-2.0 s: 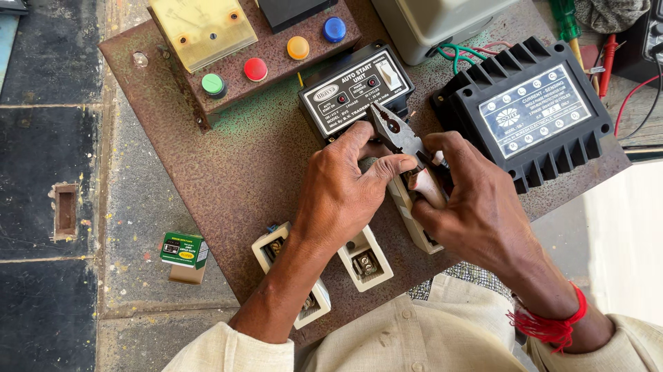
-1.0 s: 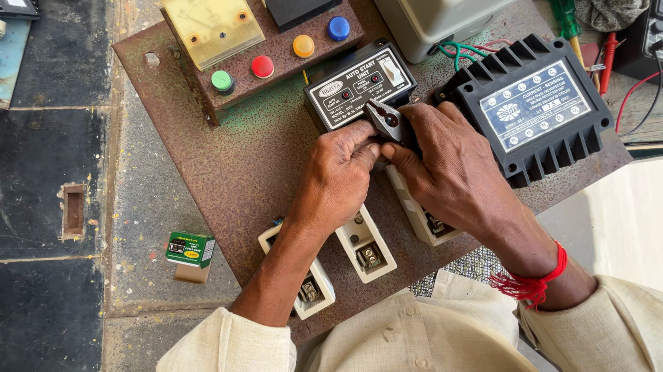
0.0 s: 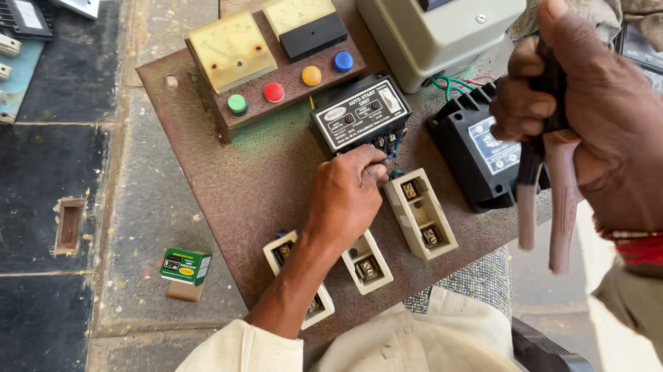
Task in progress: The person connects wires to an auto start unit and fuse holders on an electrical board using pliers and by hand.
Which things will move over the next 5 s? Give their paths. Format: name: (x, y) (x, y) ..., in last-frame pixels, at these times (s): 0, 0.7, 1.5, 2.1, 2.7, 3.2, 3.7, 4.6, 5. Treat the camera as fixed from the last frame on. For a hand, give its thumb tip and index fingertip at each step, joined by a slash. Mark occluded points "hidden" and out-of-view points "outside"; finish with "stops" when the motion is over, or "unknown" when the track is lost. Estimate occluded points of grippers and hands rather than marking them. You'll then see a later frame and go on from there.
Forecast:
pliers with pink handles: (549, 139) (462, 152) (410, 170) (410, 171) (400, 159) (415, 162) (477, 168) (504, 163) (543, 147)
left hand: (376, 165)/(386, 151) (377, 164)/(380, 158) (370, 157)/(378, 164) (374, 162)/(383, 165) (385, 169)/(392, 157) (407, 161)/(391, 163) (374, 162)/(381, 148) (384, 162)/(385, 151) (401, 162)/(387, 149)
right hand: outside/(537, 66) (447, 196)/(456, 196) (428, 202)/(440, 164) (434, 197)/(445, 175) (415, 183)/(415, 166) (420, 190)/(425, 175) (454, 188)/(447, 168) (493, 152)/(450, 136) (549, 144)/(491, 127)

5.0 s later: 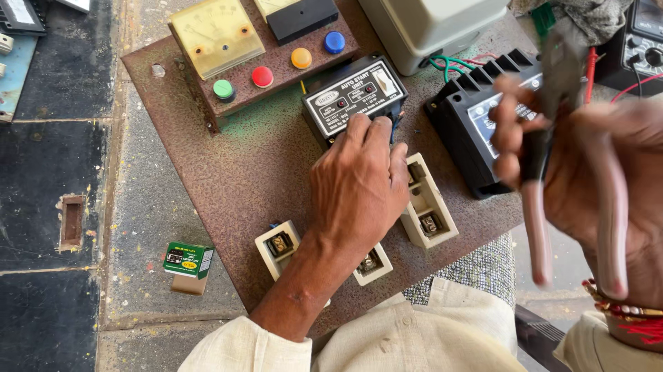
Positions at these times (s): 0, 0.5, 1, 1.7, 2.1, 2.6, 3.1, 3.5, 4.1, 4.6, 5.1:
pliers with pink handles: (559, 134) (478, 168) (468, 198) (452, 181) (452, 183) (453, 179) (453, 182) (480, 205) (458, 185) (445, 176) (441, 176)
left hand: (404, 151)/(389, 136) (402, 139)/(395, 136) (411, 140)/(411, 129) (403, 150)/(415, 139) (404, 151)/(415, 136) (406, 147)/(408, 146) (404, 153)/(410, 146) (403, 157)/(411, 144) (409, 136)/(405, 142) (411, 138)/(404, 150) (412, 141)/(404, 150)
right hand: (567, 131)/(502, 112) (470, 209)/(453, 191) (468, 233)/(463, 217) (449, 216)/(450, 213) (449, 218)/(454, 207) (437, 193)/(437, 194) (431, 203)/(441, 199) (460, 222)/(463, 236) (440, 202)/(451, 195) (423, 190)/(437, 189) (415, 194)/(434, 178)

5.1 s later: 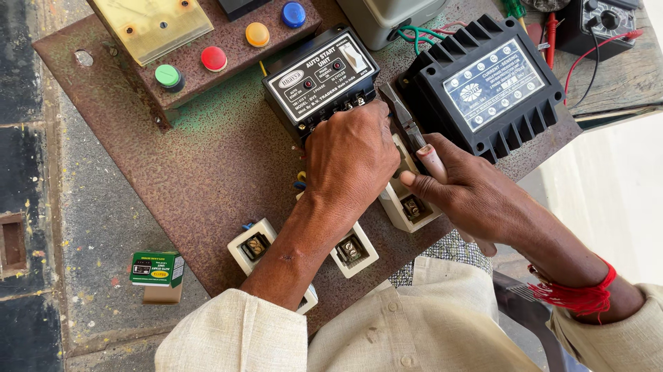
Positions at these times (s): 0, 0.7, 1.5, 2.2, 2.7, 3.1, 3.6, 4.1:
pliers with pink handles: (422, 151) (428, 176) (434, 158) (404, 108) (621, 91) (534, 149) (511, 136) (453, 150)
left hand: (387, 118)/(381, 128) (389, 124)/(380, 129) (401, 152)/(376, 138) (394, 157)/(379, 152) (418, 175)/(367, 123) (368, 147)/(370, 107) (365, 127)/(373, 116) (372, 117)/(373, 109)
right hand: (398, 174)/(414, 153) (387, 97)/(376, 93) (372, 96)/(374, 110) (371, 109)/(402, 127) outside (574, 11)/(503, 60) (492, 171)/(455, 141) (468, 210)/(430, 162)

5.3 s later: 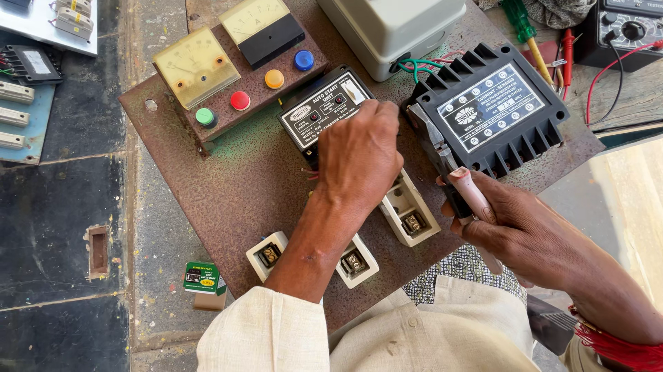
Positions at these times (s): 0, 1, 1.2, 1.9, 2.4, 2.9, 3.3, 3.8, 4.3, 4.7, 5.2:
pliers with pink handles: (456, 178) (437, 190) (441, 191) (440, 188) (440, 196) (444, 203) (451, 206) (440, 196) (438, 200) (439, 212) (431, 225)
left hand: (380, 132)/(384, 127) (380, 151)/(379, 139) (399, 159)/(381, 143) (385, 160)/(384, 142) (377, 159)/(381, 146) (363, 168)/(368, 166) (363, 161)/(370, 150) (365, 162)/(373, 150) (366, 162)/(373, 149) (351, 178)/(358, 156) (344, 178)/(355, 161)
right hand: (448, 221)/(450, 185) (448, 235)/(448, 190) (452, 235)/(445, 199) (442, 228)/(445, 201) (440, 234)/(449, 207) (450, 241)/(446, 198) (508, 249)/(452, 224) (495, 221)/(431, 216) (483, 220)/(441, 235) (457, 251)/(452, 259) (448, 270)/(453, 278)

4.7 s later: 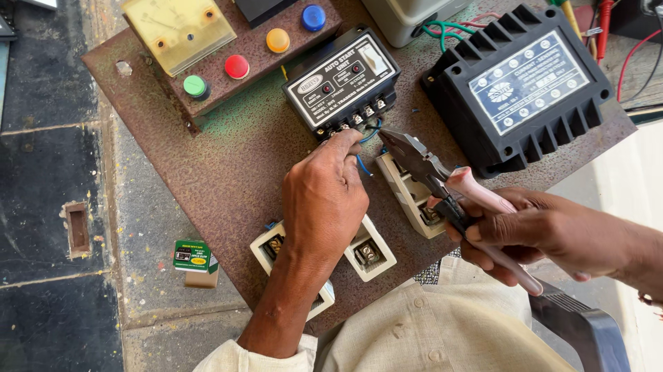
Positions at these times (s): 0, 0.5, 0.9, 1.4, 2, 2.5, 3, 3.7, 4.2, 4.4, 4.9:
pliers with pink handles: (451, 188) (441, 202) (441, 199) (470, 188) (486, 188) (488, 192) (488, 175) (536, 182) (478, 184) (500, 170) (486, 171)
left hand: (351, 158)/(357, 131) (342, 157)/(354, 137) (345, 158)/(357, 140) (293, 196)/(302, 181) (314, 196)/(323, 194) (321, 192)/(329, 186) (321, 192)/(331, 187) (258, 274)/(272, 239) (258, 272)/(273, 230) (291, 236)/(306, 192) (393, 193)/(382, 177)
right hand: (474, 232)/(467, 239) (462, 250)/(466, 258) (464, 247)/(473, 253) (486, 232)/(481, 228) (504, 230)/(505, 228) (503, 237)/(505, 231) (509, 230)/(500, 216) (555, 236)/(534, 226) (515, 239)/(502, 228) (522, 215)/(510, 213) (507, 206)/(505, 211)

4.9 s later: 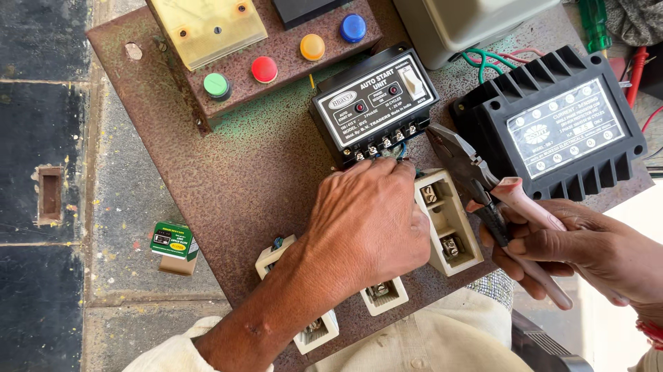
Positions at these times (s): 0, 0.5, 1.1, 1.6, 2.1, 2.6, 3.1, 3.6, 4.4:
pliers with pink handles: (495, 196) (480, 194) (471, 200) (485, 194) (481, 194) (473, 211) outside (643, 45) (630, 70)
left hand: (408, 213)/(396, 192) (401, 219)/(403, 161) (398, 202)/(401, 166) (391, 196)/(396, 161) (427, 243)/(406, 149) (453, 258)/(444, 188) (462, 244)/(459, 178) (462, 255)/(461, 203) (387, 214)/(380, 159)
right hand: (512, 236)/(507, 239) (498, 244)/(497, 246) (478, 248)/(466, 236) (500, 240)/(500, 229) (500, 243)/(491, 227) (506, 262)/(474, 214) (659, 179)/(632, 151) (650, 56)/(645, 33) (418, 258)/(413, 159)

